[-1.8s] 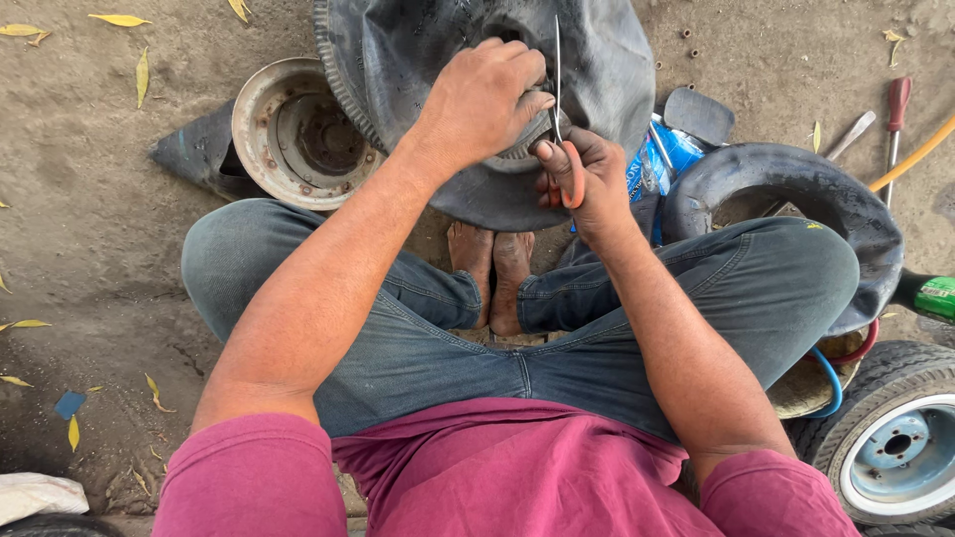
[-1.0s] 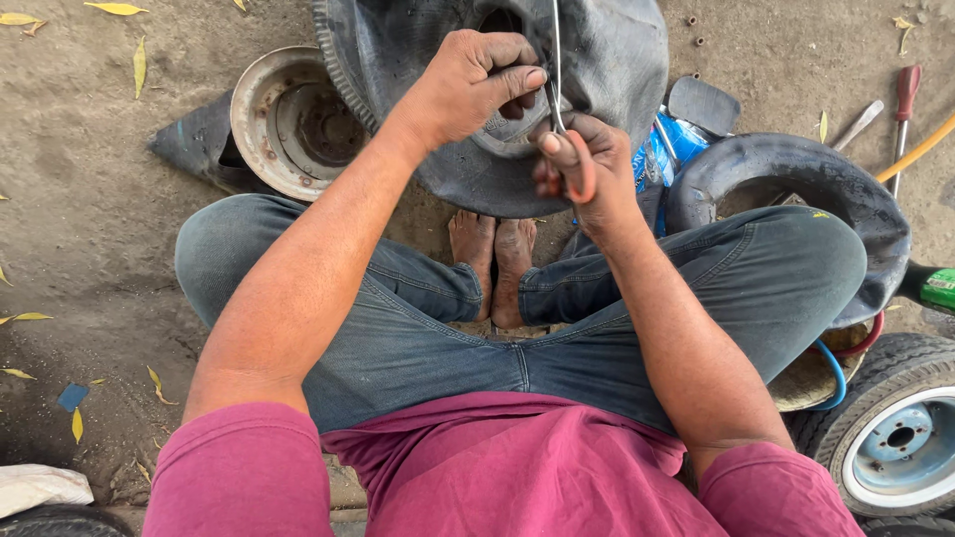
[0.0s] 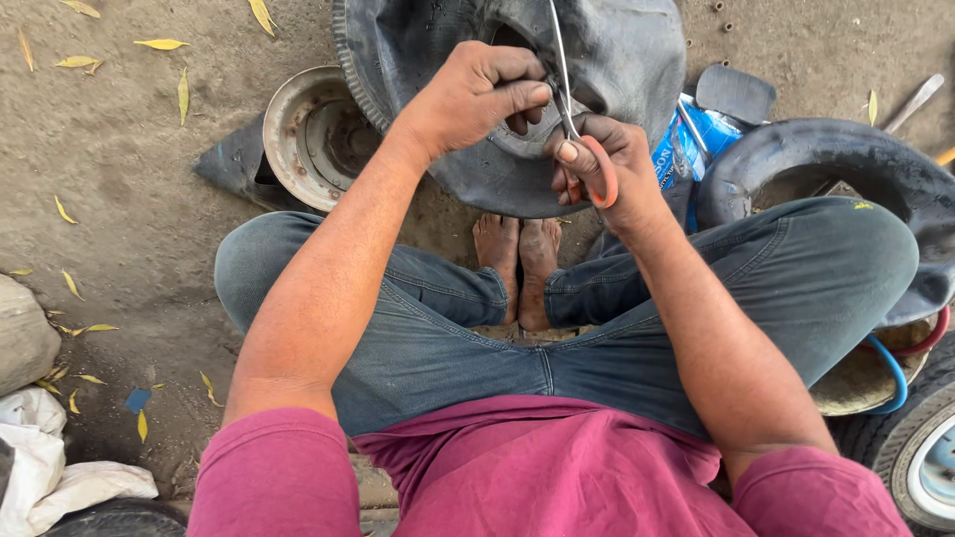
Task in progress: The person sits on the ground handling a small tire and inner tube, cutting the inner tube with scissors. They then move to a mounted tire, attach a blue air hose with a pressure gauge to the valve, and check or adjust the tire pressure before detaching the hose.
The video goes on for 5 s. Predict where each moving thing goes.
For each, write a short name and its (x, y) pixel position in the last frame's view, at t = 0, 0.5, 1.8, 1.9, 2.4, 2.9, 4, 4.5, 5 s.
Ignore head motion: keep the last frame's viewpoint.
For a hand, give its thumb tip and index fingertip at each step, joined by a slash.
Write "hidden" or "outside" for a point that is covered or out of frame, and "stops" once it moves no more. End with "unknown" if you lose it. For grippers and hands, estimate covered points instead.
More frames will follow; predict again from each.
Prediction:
orange-handled scissors: (569, 119) (572, 128) (568, 125) (562, 130) (597, 124) (624, 98) hidden (761, 140) (758, 153)
gray-black rubber inner tube: (519, 82) (527, 88) (530, 86) (523, 86) (531, 67) (531, 67) (486, 107) (477, 88) outside
left hand: (547, 91)/(542, 99) (554, 108)/(541, 89) (544, 95)/(534, 116) (537, 90)/(532, 118) (522, 121)/(517, 117) (541, 160)/(548, 132) (466, 129)/(450, 122) (573, 120)/(543, 113) outside
right hand: (560, 147)/(553, 155) (558, 144)/(553, 149) (555, 150)/(549, 156) (550, 150)/(543, 155) (555, 132)/(578, 124) (623, 114)/(639, 111) (876, 167)/(864, 172) (722, 145)/(751, 119) (709, 188)/(723, 145)

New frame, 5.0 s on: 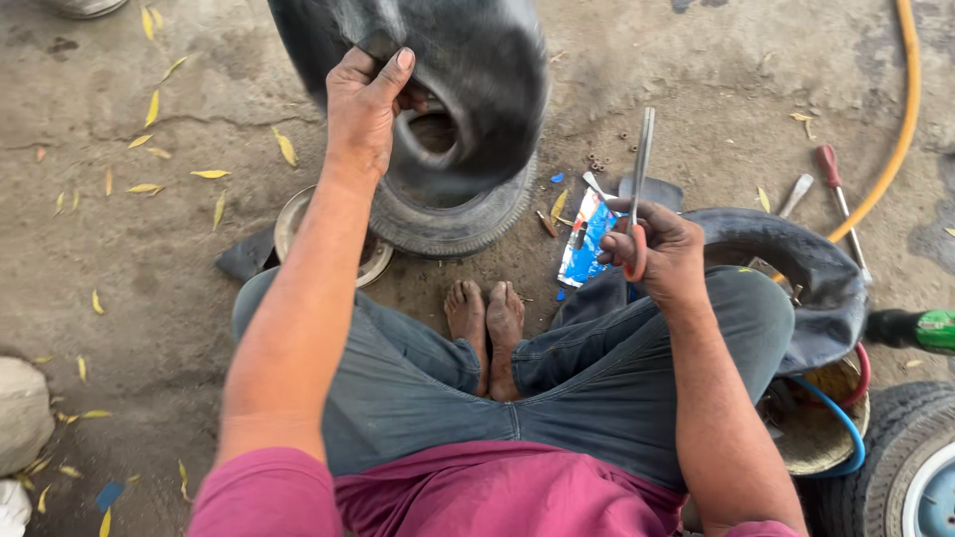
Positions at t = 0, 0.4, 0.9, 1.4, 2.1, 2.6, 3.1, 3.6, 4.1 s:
orange-handled scissors: (636, 209) (617, 210) (483, 210) (519, 208) (534, 224) (493, 225) (507, 219) (508, 216) (516, 214)
gray-black rubber inner tube: (433, 82) (450, 116) (428, 123) (478, 144) (484, 165) (462, 149) (466, 148) (467, 157) (486, 168)
left hand: (413, 63)/(412, 62) (433, 93)/(443, 99) (475, 114)/(449, 149) (517, 149)/(496, 182) (527, 180)/(506, 210) (475, 126)/(468, 156) (461, 128)/(465, 147) (475, 136)/(465, 160) (487, 144)/(498, 159)
right hand: (607, 237)/(612, 206) (577, 255)/(578, 216) (481, 230)/(458, 226) (503, 219)/(497, 219) (513, 224)/(507, 222) (489, 247)/(480, 245) (509, 247)/(489, 238) (523, 236)/(493, 240) (500, 240)/(505, 224)

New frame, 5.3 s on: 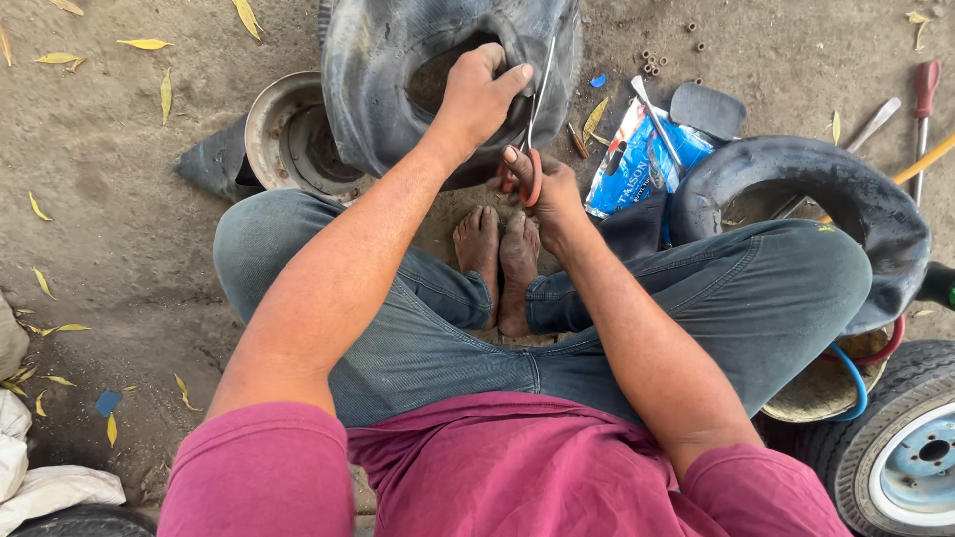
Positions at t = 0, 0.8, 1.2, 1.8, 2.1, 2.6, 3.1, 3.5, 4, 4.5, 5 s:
orange-handled scissors: (531, 134) (536, 148) (545, 142) (543, 139) (551, 160) (545, 172) (538, 173) (540, 169) (539, 166) (538, 162) (532, 157)
gray-black rubber inner tube: (448, 75) (463, 85) (467, 88) (468, 96) (476, 95) (472, 109) (464, 115) (462, 119) (465, 120) (466, 96) (460, 112)
left hand: (526, 71)/(504, 87) (533, 100)/(529, 62) (534, 105)/(532, 71) (530, 83)/(535, 98) (550, 66)/(535, 59) (545, 133)/(522, 147) (536, 135)/(510, 147) (531, 136)/(515, 149) (534, 127)/(514, 144) (530, 138)/(508, 142) (526, 146)/(510, 154)
right hand: (509, 149)/(510, 165) (528, 145)/(512, 181) (531, 147)/(520, 179) (524, 149)/(525, 184) (537, 170)/(526, 201) (531, 173)/(516, 208) (523, 176)/(521, 207) (523, 175)/(522, 201) (523, 173)/(524, 206) (520, 169)/(529, 191) (516, 164)/(523, 194)

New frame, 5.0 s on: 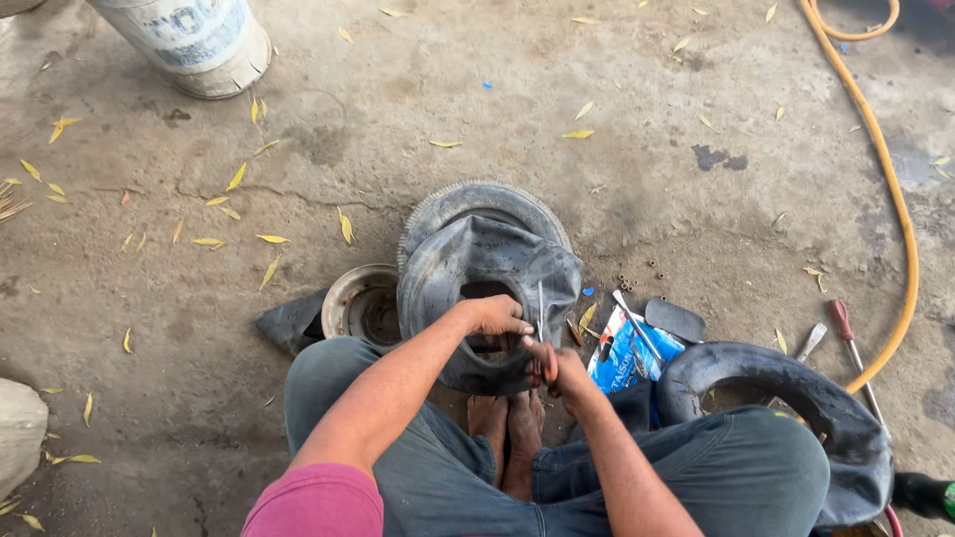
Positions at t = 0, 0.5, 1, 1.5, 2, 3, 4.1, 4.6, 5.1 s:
orange-handled scissors: (540, 337) (549, 344) (548, 344) (543, 352) (541, 337) (542, 337) (560, 324) (532, 343) (504, 336)
gray-black rubber inner tube: (486, 301) (488, 294) (487, 298) (486, 294) (486, 293) (491, 304) (491, 282) (486, 293) (490, 297)
left hand: (536, 331)/(523, 337) (536, 346)/(523, 330) (530, 350)/(518, 329) (529, 356)/(525, 341) (529, 334)/(512, 309) (526, 365)/(527, 360) (500, 340)/(502, 330) (498, 353)/(507, 349) (516, 341)/(503, 333)
right hand: (527, 341)/(532, 367) (535, 347)/(536, 359) (528, 343)/(532, 371) (528, 347)/(530, 366) (530, 337)/(534, 367) (531, 334)/(531, 365) (543, 329)/(544, 351) (523, 339)/(521, 368) (498, 376)/(512, 370)

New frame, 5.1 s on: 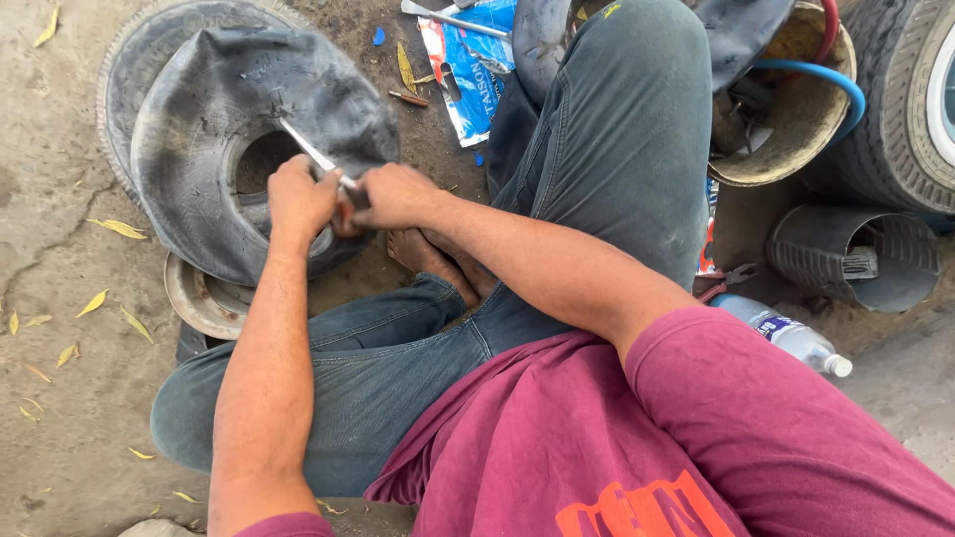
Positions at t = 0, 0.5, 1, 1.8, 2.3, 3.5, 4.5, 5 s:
orange-handled scissors: (331, 169) (362, 183) stops
gray-black rubber inner tube: (266, 152) (272, 153) (272, 154) (275, 160) (271, 165) (308, 177) stops
dark rubber inner tube: (716, 30) (664, 54) (613, 77) (650, 121) stops
long yellow air hose: hidden hidden hidden hidden (642, 188) (820, 118) hidden hidden
blue hose with pressure gauge: (828, 75) (828, 75) (828, 75) (828, 75) (828, 75) (851, 119) outside outside
left hand: (339, 166)/(321, 171) (350, 183)/(329, 188) (361, 211)/(341, 200) (371, 219)/(353, 200) (367, 223)/(349, 204) (320, 215)/(293, 183) (364, 183)/(356, 154) (320, 188)/(324, 176)

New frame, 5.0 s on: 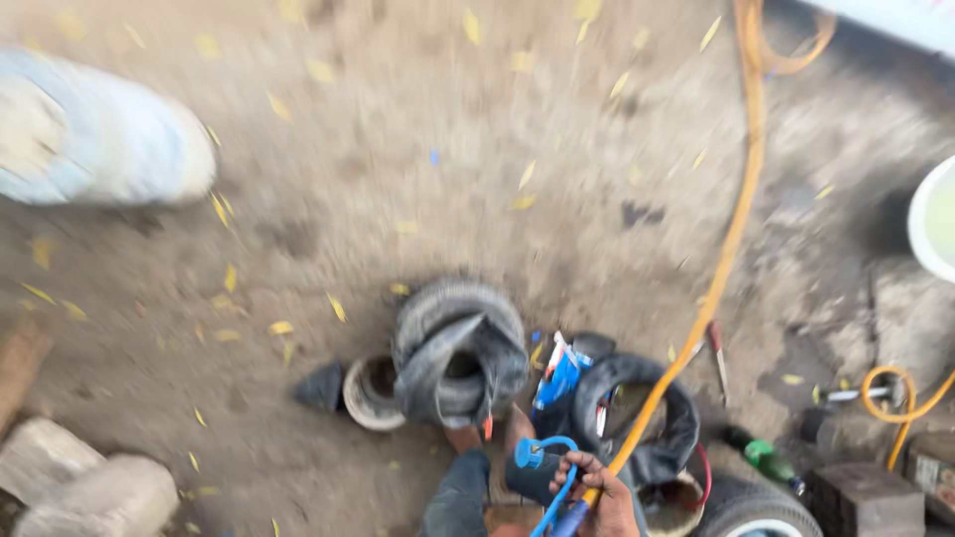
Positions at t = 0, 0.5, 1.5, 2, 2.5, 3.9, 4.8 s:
long yellow air hose: (716, 291) (847, 149) outside outside outside outside outside
blue hose with pressure gauge: (569, 470) (735, 283) outside outside outside outside outside
left hand: (540, 515)/(535, 497) (602, 381)/(592, 373) outside outside outside outside outside
right hand: (590, 472)/(568, 450) (697, 291)/(662, 297) outside outside outside outside outside

